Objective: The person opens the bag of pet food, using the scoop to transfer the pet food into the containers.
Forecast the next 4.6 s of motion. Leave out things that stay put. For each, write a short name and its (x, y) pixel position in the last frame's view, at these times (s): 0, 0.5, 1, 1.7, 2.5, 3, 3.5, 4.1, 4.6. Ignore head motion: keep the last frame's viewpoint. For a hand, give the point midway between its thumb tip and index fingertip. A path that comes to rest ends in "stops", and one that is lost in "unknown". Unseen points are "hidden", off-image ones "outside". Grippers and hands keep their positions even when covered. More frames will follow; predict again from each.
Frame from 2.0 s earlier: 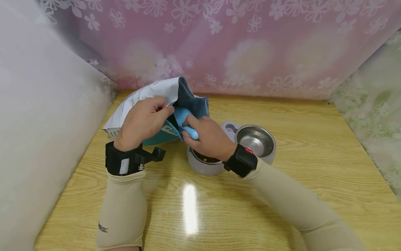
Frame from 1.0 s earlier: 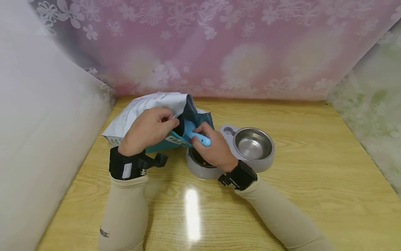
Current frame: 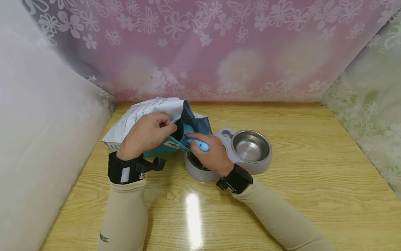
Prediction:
light blue plastic scoop: (190, 136) (191, 137) (193, 136) (195, 130) (203, 123) (217, 124) (243, 128) (279, 135) (292, 136)
left hand: (171, 130) (172, 130) (170, 129) (167, 126) (162, 121) (163, 121) stops
right hand: (192, 139) (192, 140) (196, 140) (208, 131) (232, 118) (253, 116) (275, 117) (308, 120) (318, 119)

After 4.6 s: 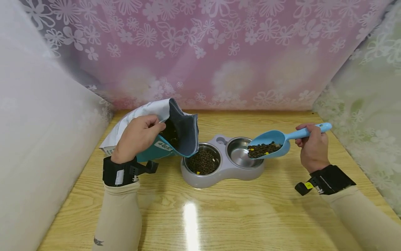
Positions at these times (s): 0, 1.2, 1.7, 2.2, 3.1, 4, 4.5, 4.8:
teal and white pet food bag: (155, 130) (154, 130) (152, 131) (150, 131) (151, 131) (149, 133) (148, 132) (144, 124)
light blue plastic scoop: (281, 142) (272, 142) (252, 123) (235, 130) (229, 131) (215, 133) stops
left hand: (161, 129) (161, 130) (161, 130) (161, 130) (160, 130) (162, 142) (153, 144) (129, 122)
right hand: (305, 125) (281, 142) (273, 119) (247, 128) (237, 145) (196, 123) (195, 122) (185, 97)

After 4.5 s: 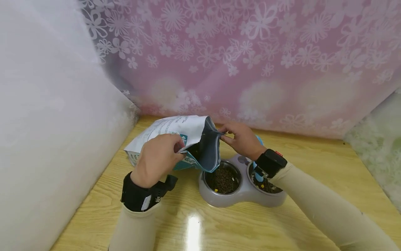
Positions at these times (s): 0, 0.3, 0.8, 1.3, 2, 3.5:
teal and white pet food bag: (177, 141) (176, 133) (167, 134) (168, 131) (163, 135) (163, 129)
left hand: (183, 153) (164, 130) (144, 114) (144, 112) (142, 114) (141, 108)
right hand: (222, 136) (215, 110) (210, 97) (207, 92) (152, 102) (194, 85)

